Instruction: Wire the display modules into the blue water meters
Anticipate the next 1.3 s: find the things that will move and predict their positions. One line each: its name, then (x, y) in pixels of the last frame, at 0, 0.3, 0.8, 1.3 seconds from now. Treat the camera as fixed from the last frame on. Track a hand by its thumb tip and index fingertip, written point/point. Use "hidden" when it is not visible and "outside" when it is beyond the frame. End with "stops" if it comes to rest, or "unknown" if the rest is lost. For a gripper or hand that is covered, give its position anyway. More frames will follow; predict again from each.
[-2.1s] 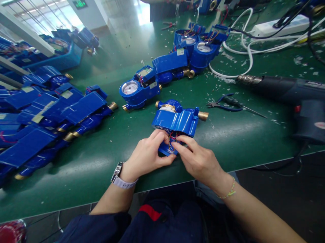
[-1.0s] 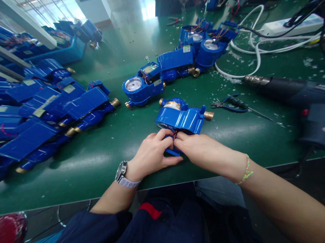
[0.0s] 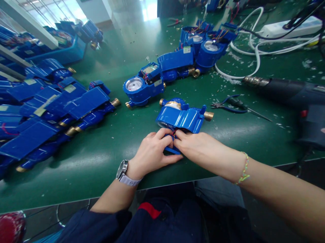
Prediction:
left hand: (180, 155)/(171, 149) (182, 156)/(171, 150) (176, 142)/(172, 142) (171, 134)/(169, 132)
right hand: (182, 145)/(175, 143) (185, 143)/(178, 143) (183, 140)/(181, 140) (182, 143)/(178, 143)

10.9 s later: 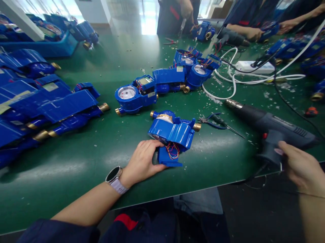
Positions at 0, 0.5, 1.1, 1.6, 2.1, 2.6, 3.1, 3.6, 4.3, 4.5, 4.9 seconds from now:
left hand: (166, 164)/(164, 146) (164, 168)/(161, 149) (163, 165)/(164, 159) (162, 166)/(161, 163) (163, 168)/(161, 163) (162, 167)/(156, 162) (160, 169)/(154, 159) (159, 169)/(160, 156) (162, 171)/(152, 161) (163, 172)/(153, 162) (163, 173)/(154, 163)

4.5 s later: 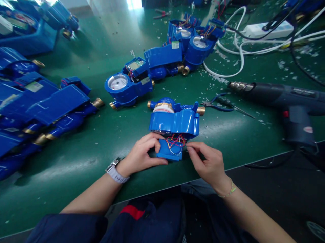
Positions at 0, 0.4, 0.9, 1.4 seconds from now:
left hand: (168, 163)/(156, 154) (168, 164)/(157, 155) (169, 163)/(159, 155) (170, 164)/(169, 145)
right hand: (188, 147)/(184, 145) (183, 147)/(175, 143) (181, 144)/(179, 149) (182, 141)/(182, 151)

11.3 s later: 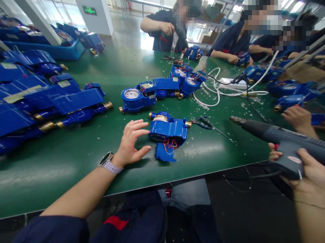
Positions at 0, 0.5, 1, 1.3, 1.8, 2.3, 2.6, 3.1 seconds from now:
dark gray heat gun: (284, 138) (248, 122) (246, 122) (246, 122) (246, 122) hidden hidden hidden
left hand: (151, 146)/(149, 132) (166, 153)/(167, 146) (164, 165)/(163, 148) (164, 161)/(164, 148) (163, 162)/(166, 145) stops
right hand: (298, 147)/(276, 145) (247, 137)/(255, 134) (177, 152)/(172, 144) (173, 149)/(170, 147) (174, 146)/(172, 147) (174, 144)/(172, 147) (172, 146)/(170, 147) (172, 146)/(169, 148)

